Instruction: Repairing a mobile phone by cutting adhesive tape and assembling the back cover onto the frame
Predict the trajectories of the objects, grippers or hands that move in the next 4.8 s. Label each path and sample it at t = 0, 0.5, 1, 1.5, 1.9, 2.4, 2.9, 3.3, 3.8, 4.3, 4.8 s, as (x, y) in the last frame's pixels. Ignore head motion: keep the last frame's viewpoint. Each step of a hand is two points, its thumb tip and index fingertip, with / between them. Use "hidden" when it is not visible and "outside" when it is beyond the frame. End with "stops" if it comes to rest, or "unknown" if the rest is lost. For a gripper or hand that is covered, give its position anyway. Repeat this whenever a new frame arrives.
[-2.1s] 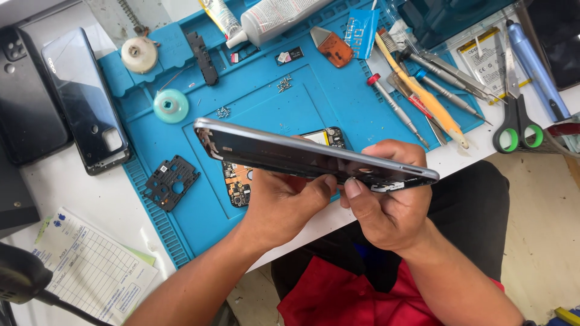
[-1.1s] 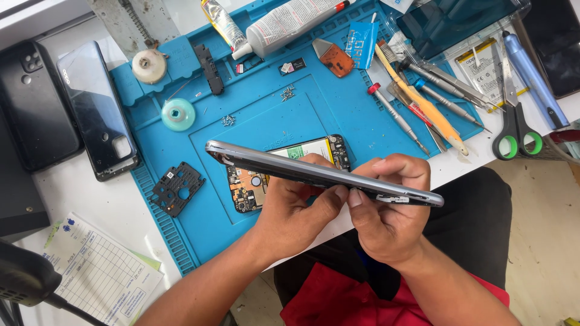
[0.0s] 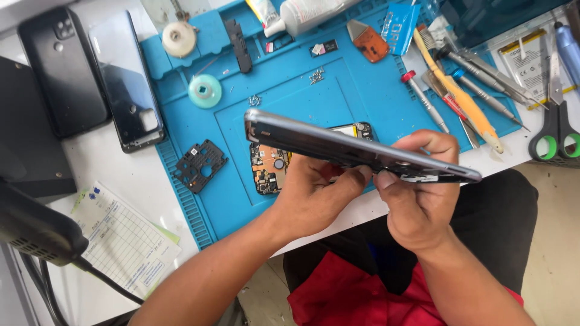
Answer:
silver phone back cover with black inside: (359, 150) (369, 161) (374, 162) (380, 174) (380, 174) (375, 168) (374, 181) (377, 192) (376, 186) (379, 169) (375, 169)
left hand: (365, 169)/(373, 172) (375, 170)/(369, 170) (374, 172)/(374, 170) (379, 179)/(379, 174) (380, 178)/(379, 174) (379, 176)/(379, 175) (371, 181)/(377, 180) (386, 189)/(376, 176) (381, 182)/(374, 178) (374, 177)/(380, 176) (376, 179)/(379, 177)
right hand: (385, 173)/(403, 148) (389, 167)/(404, 153) (392, 174)/(409, 158) (398, 175)/(416, 160) (395, 174)/(414, 159) (397, 175)/(413, 160) (395, 181)/(409, 165) (400, 184)/(410, 164) (395, 181)/(406, 163) (395, 178)/(400, 159) (389, 180)/(400, 161)

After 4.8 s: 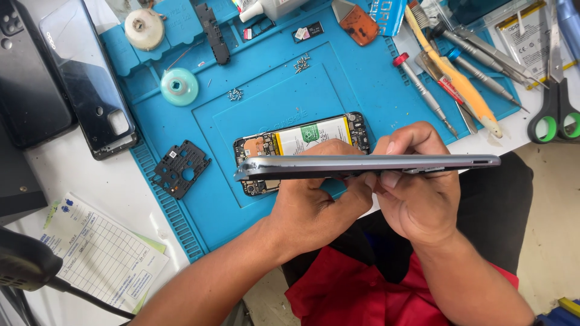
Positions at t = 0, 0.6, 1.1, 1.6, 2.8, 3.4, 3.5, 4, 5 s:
silver phone back cover with black inside: (368, 166) (366, 148) (363, 157) (367, 150) (374, 168) (373, 169) (371, 175) (371, 172) (409, 135)
left hand: (369, 178)/(372, 176) (370, 176)/(381, 169) (369, 178)/(376, 178) (365, 172)/(375, 169) (372, 178)/(375, 178) (370, 179)/(375, 180) (373, 178)/(377, 179) (374, 178)/(373, 185) (345, 148)/(353, 146)
right hand: (384, 177)/(395, 155) (389, 179)/(395, 153) (386, 180)/(397, 149) (393, 181)/(399, 148) (392, 175)/(403, 162) (388, 174)/(401, 162) (388, 170)/(401, 164) (386, 178)/(400, 163) (424, 164)/(439, 140)

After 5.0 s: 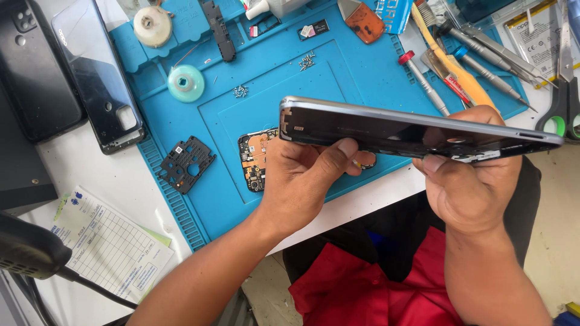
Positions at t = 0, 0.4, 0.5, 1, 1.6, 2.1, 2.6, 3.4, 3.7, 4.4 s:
silver phone back cover with black inside: (415, 132) (432, 143) (435, 133) (412, 110) (410, 114) (363, 122) (362, 119) (380, 120) (431, 122) (459, 137)
left hand: (350, 144)/(358, 142) (349, 153)/(363, 135) (351, 152)/(365, 139) (353, 150)/(367, 139) (353, 150)/(369, 140) (339, 144)/(346, 145) (338, 147)/(339, 136) (353, 151)/(358, 140) (363, 159)/(373, 140) (372, 172)/(382, 152)
right hand: (429, 161)/(445, 137) (449, 172)/(462, 140) (456, 165)/(476, 132) (412, 154)/(414, 151) (404, 150)/(400, 150) (412, 149)/(395, 157) (420, 147)/(401, 159) (418, 149)/(397, 155) (410, 145)/(422, 147) (506, 156)/outside

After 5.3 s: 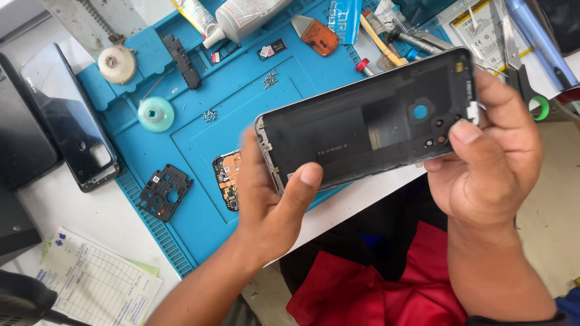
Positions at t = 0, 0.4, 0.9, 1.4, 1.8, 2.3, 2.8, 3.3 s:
silver phone back cover with black inside: (368, 124) (368, 141) (408, 185) (410, 185) (404, 185) (405, 184) (401, 187) (400, 189)
left hand: (311, 165)/(300, 121) (365, 195)/(367, 167) (397, 228)/(413, 174) (407, 218)/(410, 177) (403, 214)/(404, 180) (404, 215)/(406, 179) (402, 216)/(406, 170) (406, 212)/(403, 170)
right hand: (461, 129)/(463, 71) (440, 130)/(425, 96) (413, 89)/(421, 104) (401, 98)/(421, 116) (399, 110)/(412, 116) (402, 111)/(413, 115) (397, 113)/(410, 121) (396, 113)/(401, 125)

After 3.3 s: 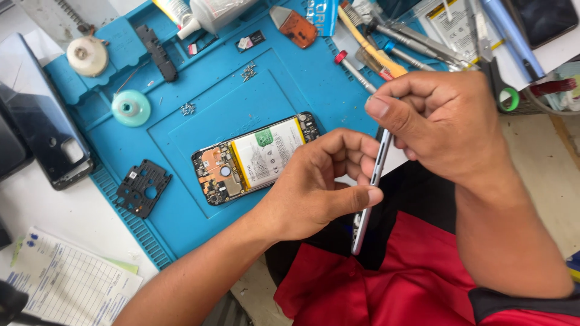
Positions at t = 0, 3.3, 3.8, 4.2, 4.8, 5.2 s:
silver phone back cover with black inside: (375, 176) (374, 161) (371, 165) stops
left hand: (380, 198)/(378, 157) (380, 182)/(368, 143) (381, 192)/(370, 151) (385, 198)/(373, 154) stops

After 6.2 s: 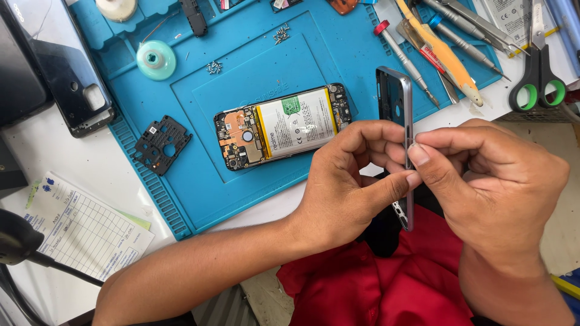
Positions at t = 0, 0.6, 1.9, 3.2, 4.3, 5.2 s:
silver phone back cover with black inside: (401, 149) (403, 156) (416, 183) (401, 177) (404, 142) (401, 146)
left hand: (417, 176)/(404, 135) (416, 179)/(406, 142) (420, 202)/(422, 160) (402, 194)/(413, 155) (413, 164)/(403, 120) (400, 140)/(400, 132)
right hand: (413, 141)/(423, 139) (404, 151)/(421, 127) (427, 173)/(439, 158) (417, 148)/(442, 145) (389, 217)/(402, 135) (389, 220)/(401, 142)

